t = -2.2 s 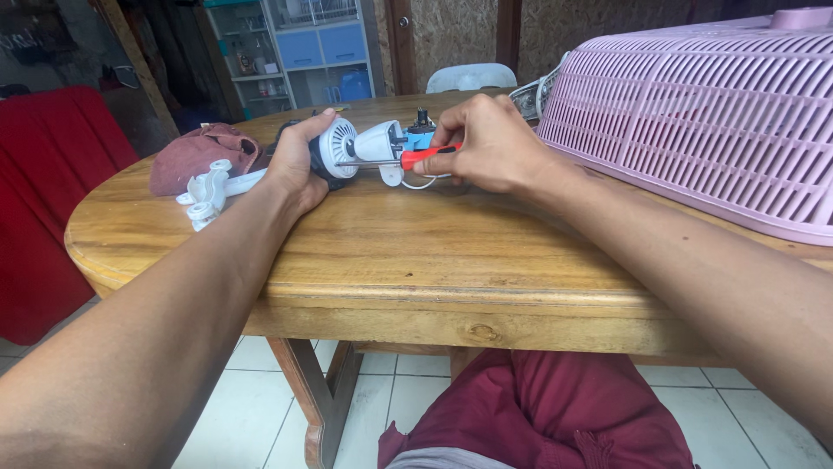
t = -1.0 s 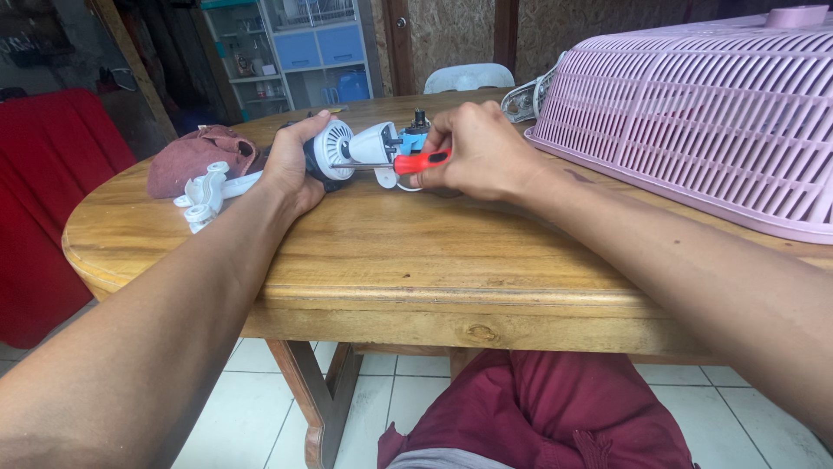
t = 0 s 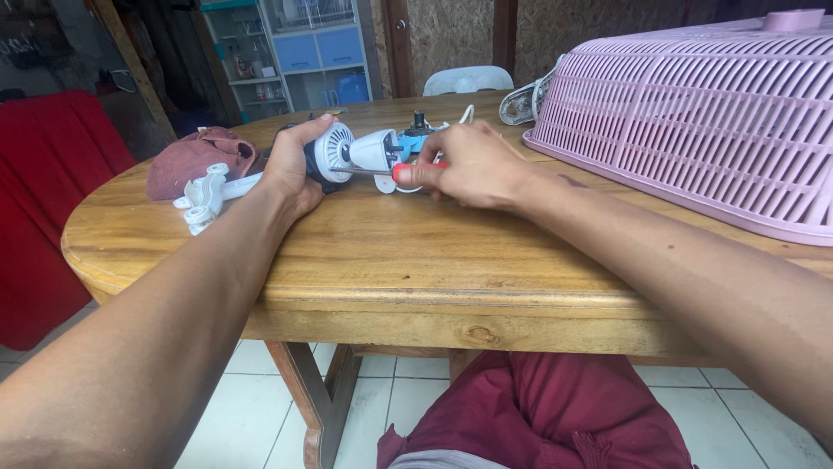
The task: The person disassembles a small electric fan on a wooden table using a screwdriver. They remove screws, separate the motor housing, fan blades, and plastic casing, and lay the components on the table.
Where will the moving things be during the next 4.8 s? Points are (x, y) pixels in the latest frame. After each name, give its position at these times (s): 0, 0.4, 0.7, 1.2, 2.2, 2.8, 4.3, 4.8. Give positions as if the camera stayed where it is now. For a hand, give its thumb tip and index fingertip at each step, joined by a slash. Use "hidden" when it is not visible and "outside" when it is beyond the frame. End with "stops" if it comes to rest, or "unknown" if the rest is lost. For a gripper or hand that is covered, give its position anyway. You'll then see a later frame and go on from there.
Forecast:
left hand: (327, 113)/(339, 122) (328, 114)/(340, 120) (331, 113)/(342, 122) (305, 97)/(343, 116) (308, 103)/(342, 117) (306, 100)/(340, 114) (312, 103)/(341, 116) (312, 102)/(341, 116)
right hand: (406, 178)/(434, 183) (406, 180)/(439, 185) (415, 186)/(438, 171) (413, 186)/(433, 167) (423, 203)/(427, 158) (417, 183)/(433, 156) (408, 181)/(431, 180) (418, 191)/(434, 177)

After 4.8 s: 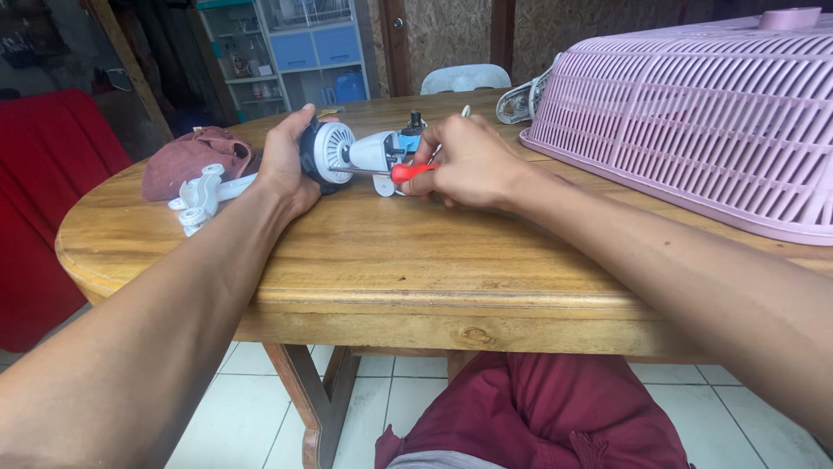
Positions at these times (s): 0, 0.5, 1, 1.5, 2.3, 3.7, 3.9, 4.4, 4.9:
red-handled screwdriver: (400, 173) (407, 177) (410, 180) (406, 176) (428, 133) (502, 178) stops
white and black fan motor assembly with cord: (345, 152) (350, 153) (351, 151) (349, 153) (330, 149) (326, 143) (323, 140) (335, 143) (340, 147)
white cone-shaped plastic housing: hidden hidden hidden hidden hidden (488, 138) (504, 87) (452, 68) (411, 129)
left hand: (308, 103)/(337, 117) (315, 102)/(339, 117) (335, 109)/(343, 115) (334, 119)/(337, 115) (309, 112)/(318, 109) (297, 115)/(287, 128) (294, 114)/(299, 130) (310, 116)/(322, 131) (317, 119)/(320, 132)
right hand: (414, 192)/(431, 177) (403, 183)/(431, 186) (410, 169)/(414, 184) (409, 175)/(420, 191) (432, 141)/(452, 146) (475, 158)/(499, 121) (490, 104)/(523, 82) (441, 102)/(450, 44) (411, 158)/(396, 105)

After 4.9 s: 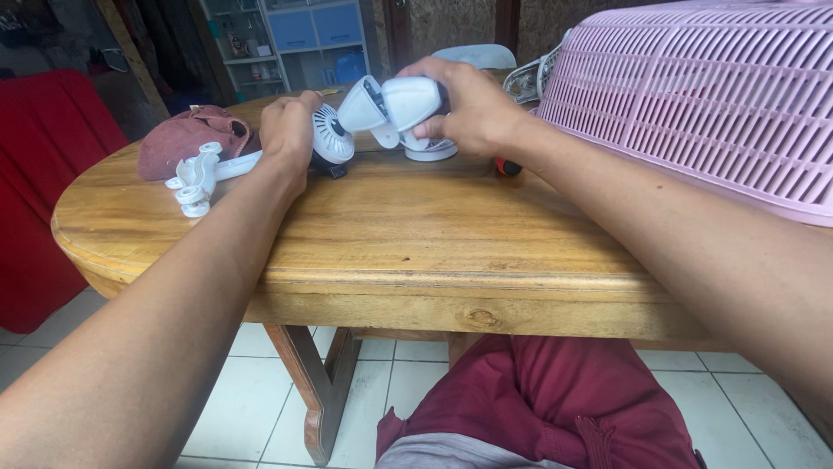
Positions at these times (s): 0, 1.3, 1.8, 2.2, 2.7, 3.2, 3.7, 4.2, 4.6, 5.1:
white and black fan motor assembly with cord: (340, 125) (345, 125) (364, 113) (367, 119) (362, 109) (364, 108) (369, 110) stops
white cone-shaped plastic housing: (413, 104) (415, 96) (414, 117) (436, 89) (436, 85) (437, 73) (416, 75) (412, 69) (410, 63) (389, 63)
left hand: (315, 95)/(318, 109) (326, 95)/(326, 108) (342, 121)/(357, 91) (375, 143)/(355, 95) (380, 118)/(348, 86) (382, 120)/(352, 87) (386, 121)/(357, 86) (387, 125)/(364, 89) (390, 123)/(365, 84) (385, 122)/(356, 75)
right hand: (413, 136)/(398, 79) (414, 122)/(411, 71) (399, 136)/(413, 98) (426, 98)/(431, 65) (436, 101)/(430, 65) (431, 94)/(439, 56) (421, 93)/(433, 47) (421, 85)/(434, 42) (420, 79)/(431, 34) (404, 86)/(413, 34)

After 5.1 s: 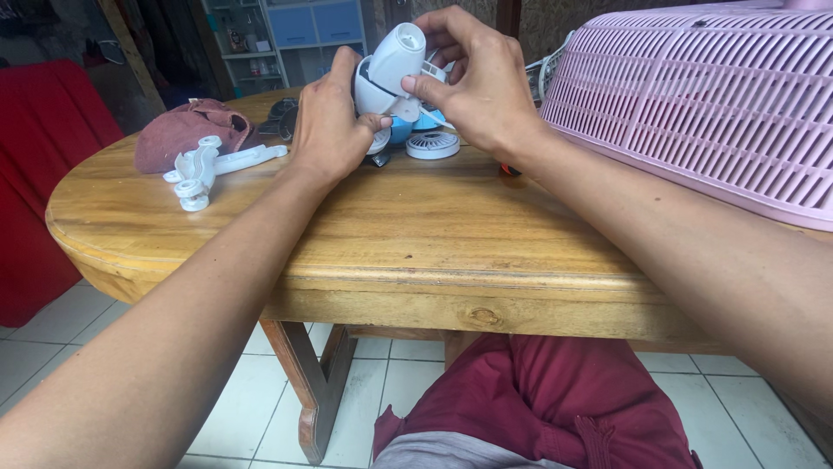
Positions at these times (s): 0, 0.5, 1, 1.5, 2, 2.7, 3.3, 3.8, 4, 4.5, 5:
white and black fan motor assembly with cord: (372, 109) (374, 115) (330, 100) (310, 98) (337, 109) (386, 123) stops
white cone-shaped plastic housing: (397, 59) (438, 28) (500, 23) (496, 102) (456, 148) stops
curved white plastic arm: (250, 155) (250, 155) (250, 155) (250, 155) (250, 155) (250, 155) (318, 132) (327, 138) (321, 134) (289, 79) (331, 37)
left hand: (389, 119)/(360, 70) (392, 105)/(352, 79) (347, 87)/(299, 58) (321, 80)/(266, 64) (354, 89)/(307, 66) (388, 110)/(386, 116) (315, 135)/(317, 121) (316, 154)/(326, 144) (301, 126)/(300, 113) (248, 97)/(253, 94) (314, 53)/(310, 53)
right hand: (410, 83)/(421, 29) (447, 43)/(465, 12) (499, 34)/(528, 12) (501, 99)/(527, 73) (493, 105)/(494, 108) (470, 107)/(472, 108) (458, 111)/(471, 116) (459, 102)/(466, 114) (451, 87)/(458, 107) (426, 77)/(436, 99) (420, 30)/(427, 38)

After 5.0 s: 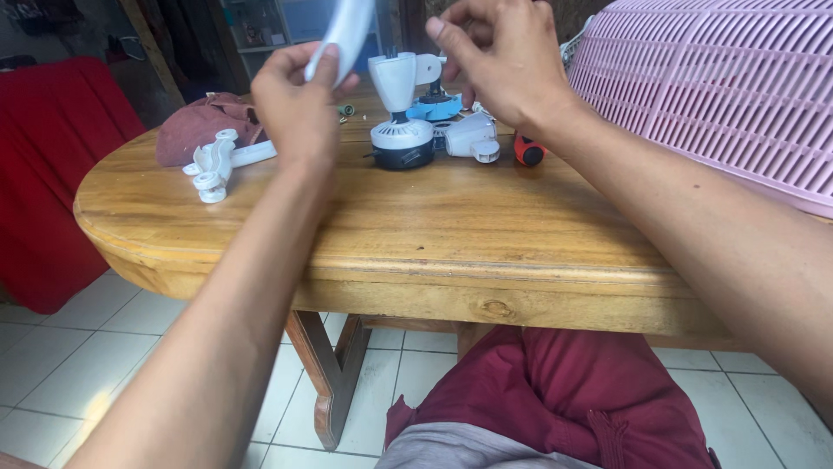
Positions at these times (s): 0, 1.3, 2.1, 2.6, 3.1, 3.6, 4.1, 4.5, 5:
curved white plastic arm: (344, 33) (489, 102) (499, 97) (504, 100) (500, 98) (497, 100) stops
blue dome cap: hidden hidden (343, 76) (358, 38) (370, 36) (395, 42) stops
left hand: (328, 49)/(324, 50) (338, 109)/(362, 91) (325, 78)/(344, 71) (341, 28)/(357, 34) (351, 10)/(382, 33) (387, 25)/(398, 39) (401, 45)/(388, 39) (401, 34)/(390, 33) (400, 35)/(389, 36)
right hand: (433, 24)/(439, 31) (466, 72)/(469, 85) (474, 67)/(487, 85) (475, 56)/(483, 48) (470, 61)/(476, 60) (464, 60)/(471, 65) (461, 65)/(471, 70) (459, 69)/(467, 74) (455, 74)/(465, 77)

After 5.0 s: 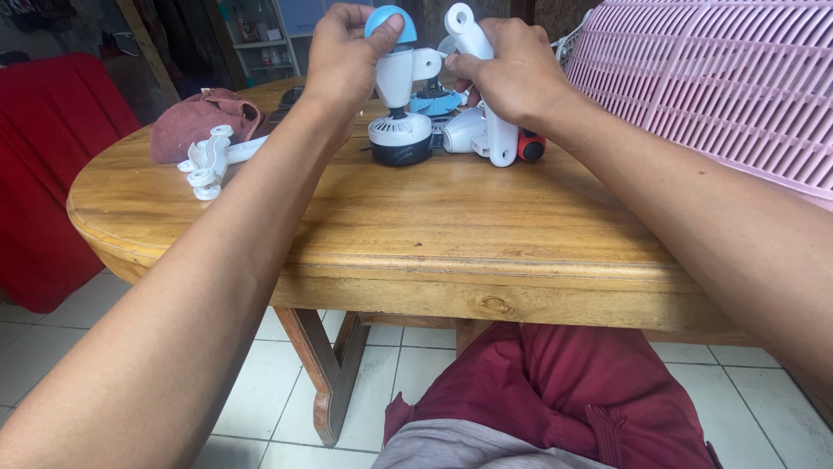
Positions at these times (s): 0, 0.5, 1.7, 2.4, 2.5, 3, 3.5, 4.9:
curved white plastic arm: (491, 87) (490, 88) (495, 95) (488, 91) (489, 94) (487, 92) (488, 91) (495, 54)
curved white plastic arm: (243, 151) (243, 151) (243, 151) (292, 138) (300, 137) (317, 168) (331, 153) hidden
blue dome cap: (391, 25) (363, 21) (377, 120) stops
white plastic clamp bracket: (207, 163) (207, 163) hidden (279, 141) (289, 141) (310, 152) (318, 120) (324, 165)
left hand: (397, 18)/(385, 20) (357, 11)/(354, 24) (234, 155)/(217, 145) (283, 154)/(257, 135) (284, 154)/(268, 137) (342, 154)/(329, 128) (319, 136)/(313, 130) (314, 136)/(329, 141)
right hand: (454, 59)/(465, 62) (454, 57)/(465, 60) (451, 64)/(464, 72) (448, 59)/(460, 72) (448, 60)/(460, 73) (447, 57)/(459, 73) (450, 56)/(462, 71) outside/(482, 43)

